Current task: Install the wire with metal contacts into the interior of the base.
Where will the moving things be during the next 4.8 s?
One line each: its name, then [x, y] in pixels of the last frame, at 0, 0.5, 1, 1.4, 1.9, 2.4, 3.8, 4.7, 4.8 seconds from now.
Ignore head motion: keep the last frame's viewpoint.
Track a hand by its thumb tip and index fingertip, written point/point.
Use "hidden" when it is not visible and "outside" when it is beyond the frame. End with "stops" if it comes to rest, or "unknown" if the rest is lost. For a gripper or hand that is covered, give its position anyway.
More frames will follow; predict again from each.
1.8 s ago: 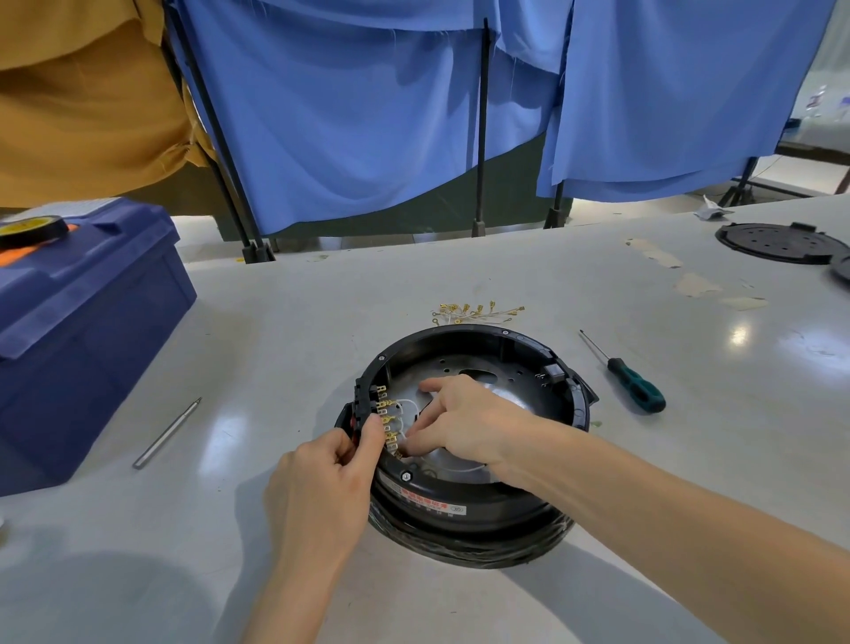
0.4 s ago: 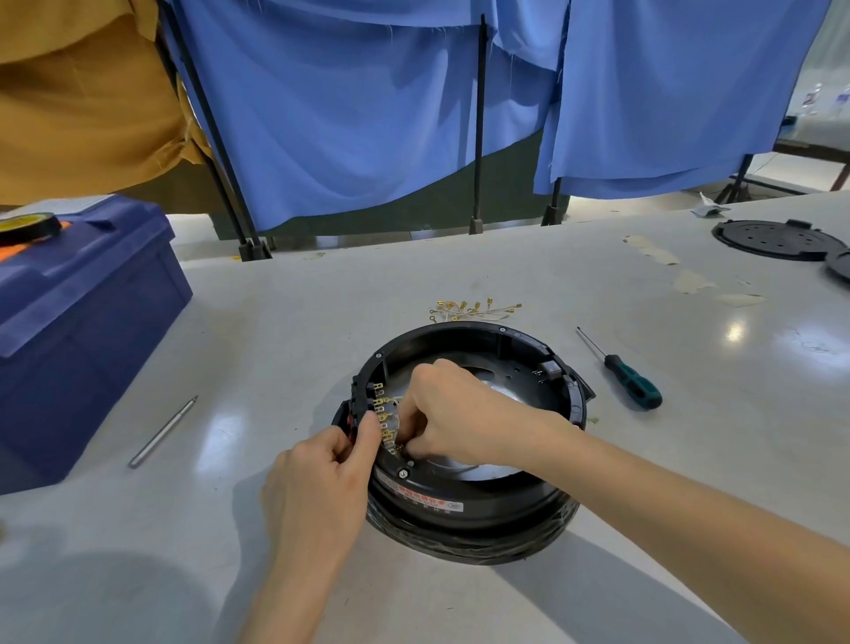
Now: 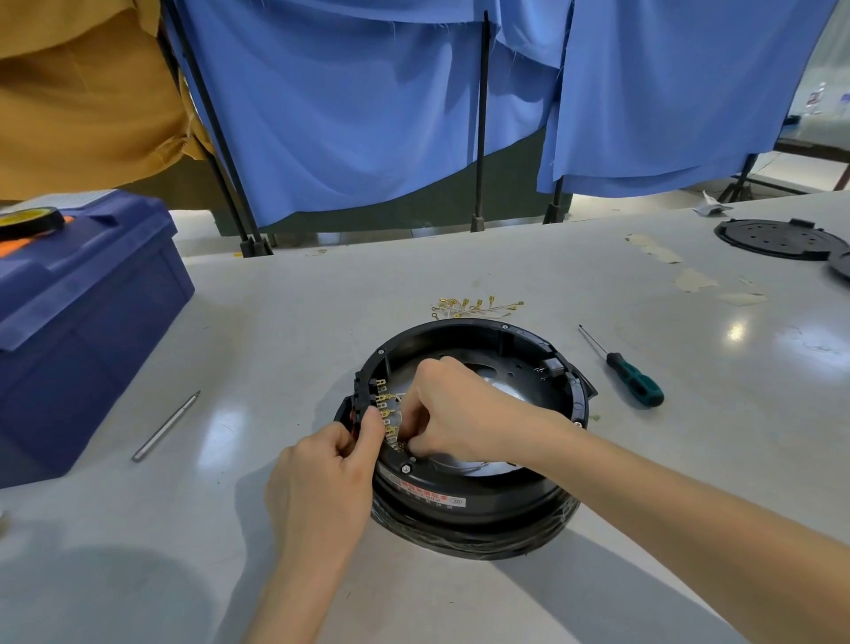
white wire with brass contacts: [394, 413] [395, 413] [402, 415] [401, 414] [402, 414] [400, 410] [501, 436] [506, 374] [511, 366]
left hand: [373, 409]/[338, 476] [372, 409]/[347, 483] [371, 409]/[344, 481] [359, 423]/[361, 424] [335, 480]/[340, 468] [338, 385]/[341, 440] [506, 435]/[503, 412] [499, 376]/[508, 391] [497, 368]/[513, 385]
right hand: [412, 439]/[407, 443] [404, 439]/[400, 438] [408, 434]/[411, 438] [429, 427]/[414, 441] [419, 431]/[407, 441] [426, 417]/[409, 429] [498, 318]/[485, 333] [530, 331]/[517, 331] [531, 346]/[519, 341]

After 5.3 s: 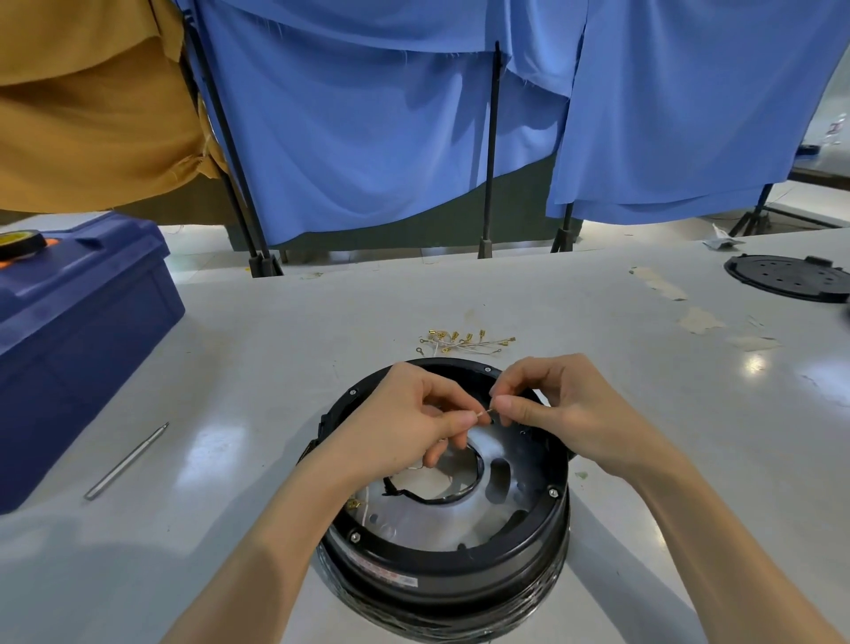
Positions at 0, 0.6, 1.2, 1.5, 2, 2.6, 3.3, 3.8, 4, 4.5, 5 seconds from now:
round black appliance base: [445, 495] [442, 495] [440, 496] [439, 494] [438, 496] [438, 495] [421, 487] [418, 485] [422, 482] [420, 481] [421, 489]
white wire with brass contacts: [485, 413] [498, 412] [511, 423] [511, 420] [511, 421] [371, 444] [349, 464] stops
white wire with brass contacts: [452, 340] [452, 340] [452, 340] [452, 340] [452, 340] [452, 340] [452, 340] [452, 340] [431, 337] [456, 289] [430, 313]
left hand: [472, 414]/[484, 421] [490, 413]/[494, 417] [507, 424]/[508, 427] [506, 419]/[509, 421] [506, 423]/[510, 421] [505, 418]/[495, 442] [367, 384]/[379, 363] [361, 384]/[383, 378] [362, 384]/[384, 378] [366, 379]/[383, 371] [421, 345]/[427, 332]
right hand: [488, 403]/[495, 411] [506, 377]/[499, 387] [515, 371]/[497, 364] [513, 372]/[498, 366] [515, 373]/[499, 366] [515, 376]/[494, 369] [505, 387]/[487, 385] [453, 350]/[419, 356] [424, 373]/[418, 381] [490, 268]/[468, 263] [472, 294]/[462, 275]

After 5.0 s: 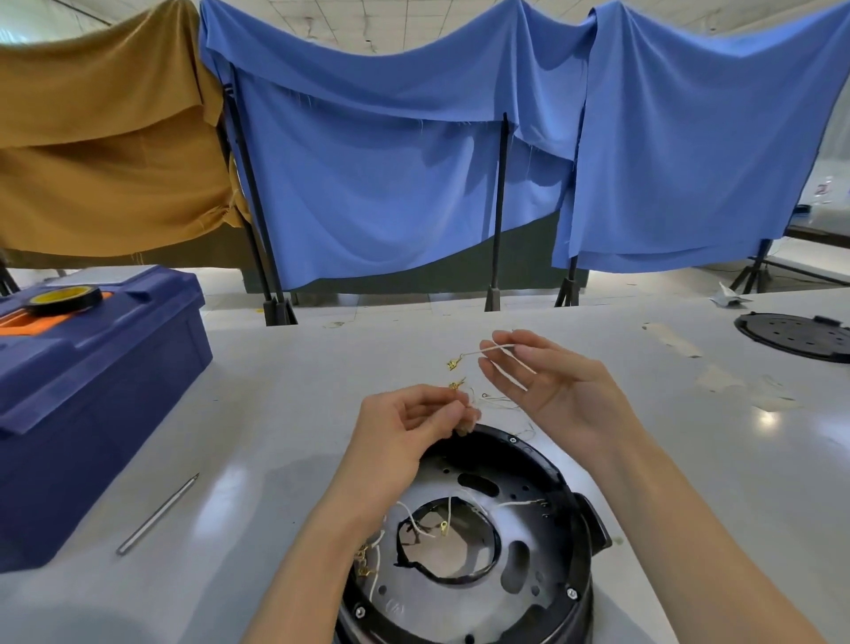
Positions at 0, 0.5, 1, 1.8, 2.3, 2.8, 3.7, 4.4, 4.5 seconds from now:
round black appliance base: [461, 547] [461, 547] [461, 547] [461, 547] [458, 567] stops
white wire with brass contacts: [465, 373] [468, 409] [462, 456] [432, 479] [404, 514] [426, 477] [391, 516] stops
left hand: [462, 407]/[467, 394] [473, 420]/[478, 420] [455, 423]/[450, 428] [424, 437]/[427, 450] [358, 467]/[348, 479] [352, 468]/[341, 499] [347, 479]/[342, 506] [350, 477]/[342, 522] [348, 478]/[341, 521]
right hand: [512, 360]/[502, 341] [470, 391]/[458, 398] [456, 428]/[453, 443] [426, 440]/[426, 449] [399, 496]/[404, 504] [419, 447]/[420, 461] [392, 499]/[385, 499] [398, 473]/[385, 488] [396, 473]/[385, 487]

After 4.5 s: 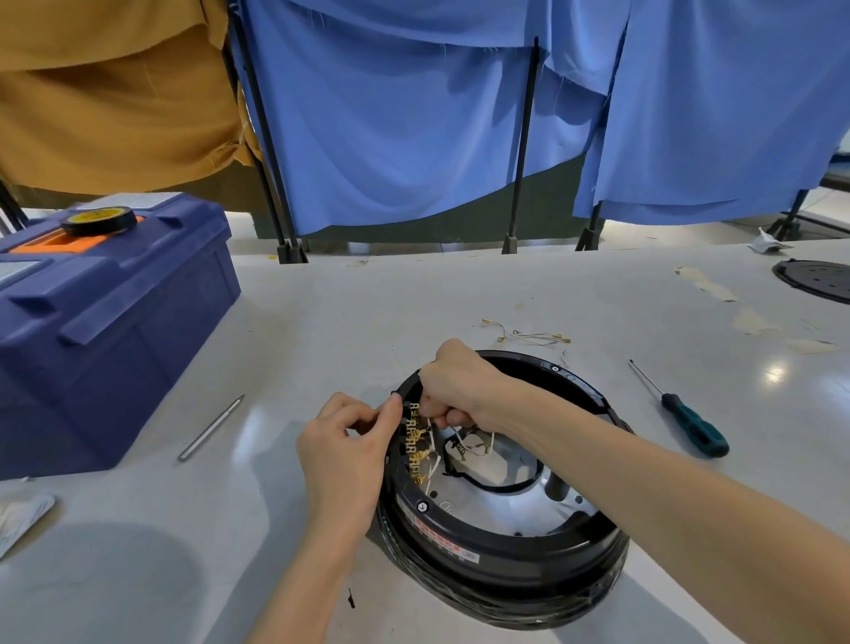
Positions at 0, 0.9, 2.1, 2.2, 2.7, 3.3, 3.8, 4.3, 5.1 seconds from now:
right hand: [442, 394]/[432, 405] [414, 433]/[412, 422] [422, 422]/[425, 423] [423, 420]/[426, 421] [426, 418]/[429, 419] [425, 428]/[434, 429] [434, 391]/[428, 395] [432, 422]/[443, 456] [427, 438]/[427, 440]

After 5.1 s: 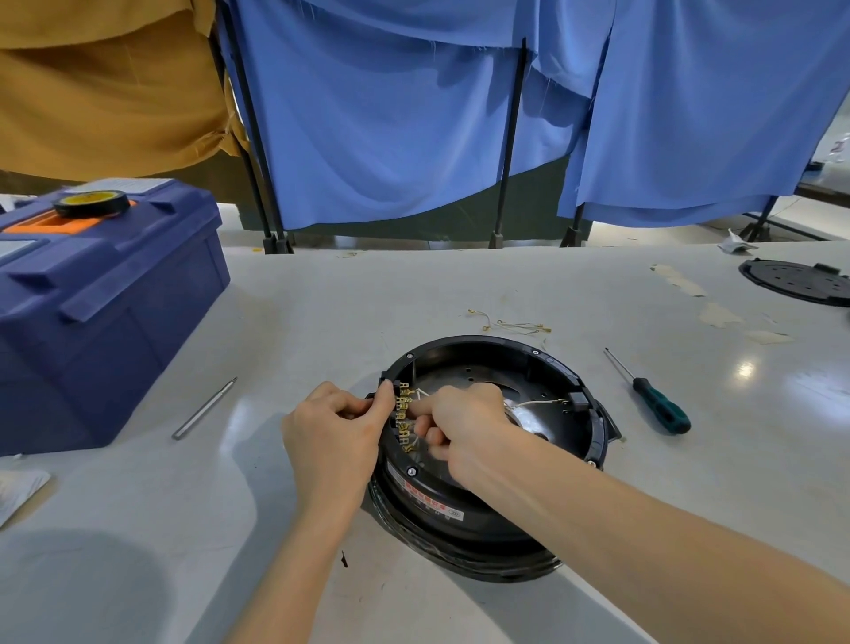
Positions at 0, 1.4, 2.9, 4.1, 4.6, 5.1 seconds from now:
left hand: [390, 381]/[384, 418] [388, 381]/[384, 422] [388, 385]/[361, 435] [383, 381]/[373, 437] [383, 382]/[367, 440] [380, 382]/[364, 440]
right hand: [416, 414]/[416, 416] [416, 414]/[414, 411] [415, 428]/[416, 425] [416, 437]/[424, 429] [419, 428]/[420, 438] [407, 448]/[424, 459]

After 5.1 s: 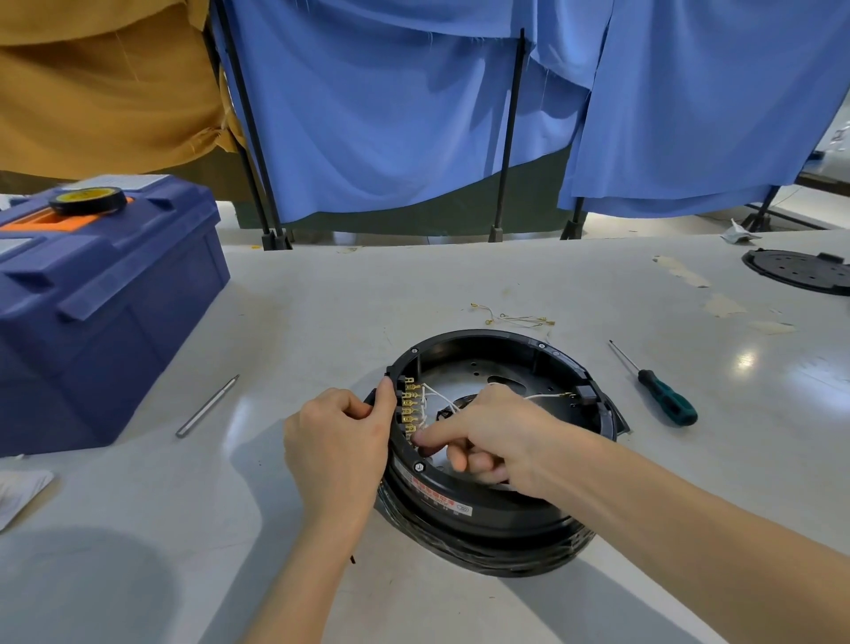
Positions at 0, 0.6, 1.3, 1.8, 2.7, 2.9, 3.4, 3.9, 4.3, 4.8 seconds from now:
round black appliance base: [494, 446] [494, 446] [494, 447] [495, 446] [494, 447] [495, 446] [496, 446] [498, 448] [495, 445] [494, 427]
white wire with brass contacts: [425, 406] [428, 405] [430, 406] [428, 405] [429, 405] [429, 403] [428, 403] [449, 394] stops
left hand: [385, 377]/[370, 435] [385, 378]/[370, 434] [385, 378]/[373, 437] [383, 376]/[376, 432] [388, 381]/[381, 434] [389, 401]/[381, 455] [388, 416]/[374, 467] [377, 401]/[357, 460] [416, 339]/[419, 340] [416, 350]/[422, 343]
right hand: [413, 443]/[431, 454] [414, 447]/[439, 449] [427, 448]/[440, 449] [425, 443]/[434, 446] [417, 443]/[434, 455] [415, 439]/[430, 444] [423, 446]/[420, 439] [451, 400]/[454, 431] [559, 308]/[550, 327] [541, 350]/[536, 343]

